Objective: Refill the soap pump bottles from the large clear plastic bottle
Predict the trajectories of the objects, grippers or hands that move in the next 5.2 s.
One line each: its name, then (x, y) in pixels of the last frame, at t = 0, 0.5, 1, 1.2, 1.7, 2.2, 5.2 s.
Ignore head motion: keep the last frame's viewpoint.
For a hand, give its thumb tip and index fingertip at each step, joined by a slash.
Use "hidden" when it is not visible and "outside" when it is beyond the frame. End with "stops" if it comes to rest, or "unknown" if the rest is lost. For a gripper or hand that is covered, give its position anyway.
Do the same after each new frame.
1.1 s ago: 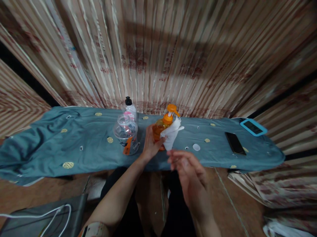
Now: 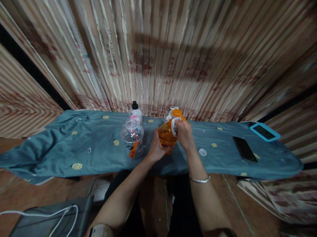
white paper tissue: (173, 122) (169, 116) (174, 124) (174, 124) (178, 124) (181, 123) (182, 133)
right hand: (174, 116)/(171, 125) (170, 114)/(171, 115) (166, 121)/(171, 123) (166, 122)/(171, 125) unknown

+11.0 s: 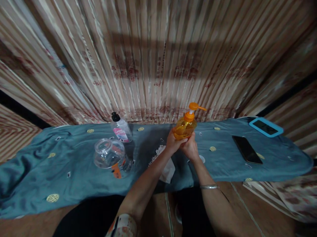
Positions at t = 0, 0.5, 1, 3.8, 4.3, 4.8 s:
orange soap pump bottle: (185, 126) (192, 123) (201, 120) (203, 124) stops
white paper tissue: (165, 165) (165, 165) (165, 165) (159, 170) (152, 183) (152, 183)
large clear plastic bottle: (112, 157) (112, 157) (112, 157) (117, 150) (119, 151) (122, 151)
small pink-labeled bottle with black cap: (122, 130) (122, 130) (122, 130) (122, 130) (122, 130) (131, 128)
right hand: (177, 136)/(186, 130) (185, 131)/(191, 130) (192, 127)/(202, 126) (164, 152)/(168, 150) (130, 135)/(134, 129) (129, 128)/(134, 128)

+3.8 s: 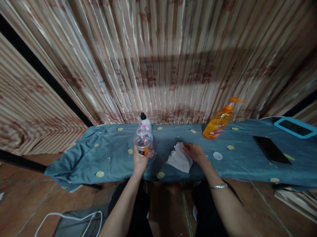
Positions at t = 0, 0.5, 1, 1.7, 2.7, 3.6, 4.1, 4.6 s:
large clear plastic bottle: (144, 142) (146, 142) (148, 143) (151, 141) stops
small pink-labeled bottle with black cap: (146, 125) (146, 125) (154, 125) (187, 143) (185, 146) stops
right hand: (181, 148)/(184, 147) (152, 132)/(155, 127) (151, 126)/(154, 126) (182, 146)/(188, 146) (183, 136)/(187, 134) (187, 137)/(191, 135) (185, 137)/(187, 134) (187, 138)/(187, 132)

